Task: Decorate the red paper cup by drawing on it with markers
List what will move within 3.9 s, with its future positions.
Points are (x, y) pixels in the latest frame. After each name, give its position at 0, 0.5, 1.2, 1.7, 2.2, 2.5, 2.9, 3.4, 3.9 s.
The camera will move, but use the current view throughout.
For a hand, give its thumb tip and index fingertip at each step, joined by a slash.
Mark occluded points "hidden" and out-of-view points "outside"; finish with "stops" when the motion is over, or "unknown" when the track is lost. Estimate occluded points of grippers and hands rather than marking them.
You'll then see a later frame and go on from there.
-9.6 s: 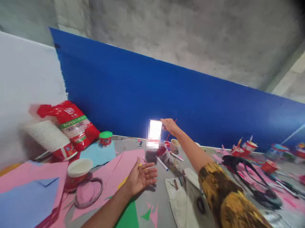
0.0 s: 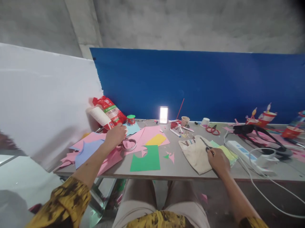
red paper cup: (123, 134) (124, 131) (178, 170) (197, 152) (195, 154) (194, 155) (191, 159) (181, 138) (156, 128)
red paper cup: (117, 130) (112, 129) (160, 162) (119, 140) (127, 127) stops
left hand: (127, 129)/(126, 130) (109, 130)/(113, 134) (153, 174)/(152, 176) (110, 138)/(109, 141) (145, 168)/(145, 167) (163, 197)/(161, 199) (160, 196)/(159, 197) (164, 172)/(168, 170) (160, 133)/(157, 124)
right hand: (209, 150)/(208, 152) (211, 148)/(210, 148) (185, 172)/(182, 162) (208, 154)/(202, 156) unknown

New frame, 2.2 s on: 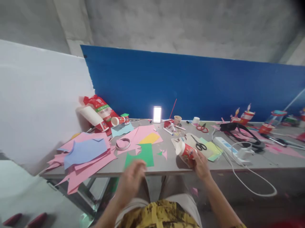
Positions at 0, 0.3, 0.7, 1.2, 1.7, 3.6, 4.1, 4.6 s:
red paper cup: (186, 151) (185, 152) (183, 157) (173, 137) (150, 128) (150, 136) (148, 134) (147, 131)
left hand: (139, 166)/(139, 166) (156, 195)/(155, 197) (154, 195)/(152, 195) (157, 169)/(161, 167) (154, 133)/(151, 125) (152, 133)/(152, 132) unknown

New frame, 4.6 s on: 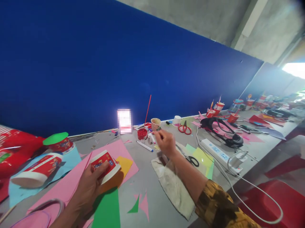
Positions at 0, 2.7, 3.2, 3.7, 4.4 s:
red paper cup: (105, 167) (107, 163) (107, 163) (107, 163) (112, 167)
right hand: (154, 136)/(155, 142) (162, 132)/(159, 131) (163, 132)/(160, 132) (164, 134)/(162, 134) (158, 133)/(157, 133)

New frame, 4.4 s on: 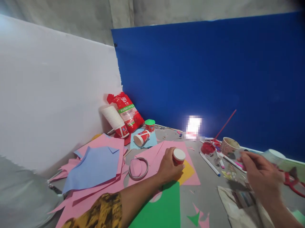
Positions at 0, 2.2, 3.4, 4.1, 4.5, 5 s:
red paper cup: (178, 158) (179, 156) (190, 156) (175, 152) (174, 153) (173, 152)
left hand: (182, 165)/(179, 150) (182, 154)/(177, 148) (193, 173)/(179, 145) (179, 157)/(174, 145) stops
right hand: (240, 154)/(237, 153) (179, 173)/(182, 148) (192, 163)/(192, 147) (195, 157)/(198, 166) (192, 161)/(195, 170) (215, 161)/(218, 168)

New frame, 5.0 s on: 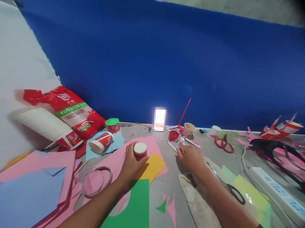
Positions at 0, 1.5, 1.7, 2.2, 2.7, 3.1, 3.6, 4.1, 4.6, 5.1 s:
red paper cup: (140, 152) (140, 151) (140, 150) (141, 151) (141, 154) (147, 155) (144, 156) stops
white marker with red tip: (193, 143) (194, 137) (197, 129) (202, 132) (200, 136) (175, 149) (177, 149) (179, 152) (179, 151) (175, 156)
left hand: (146, 155)/(139, 143) (148, 152)/(137, 143) (148, 152)/(138, 143) (138, 148)/(140, 143) (139, 146)/(145, 146) (143, 150)/(149, 148) (143, 149)/(151, 151) stops
right hand: (179, 148)/(182, 153) (196, 140)/(193, 141) (198, 134)/(196, 134) (205, 132)/(207, 134) (205, 131)/(203, 135) (181, 144)/(176, 146) (180, 145)/(177, 147) (178, 149)/(175, 151) (179, 148)/(177, 149) (172, 155)/(172, 156)

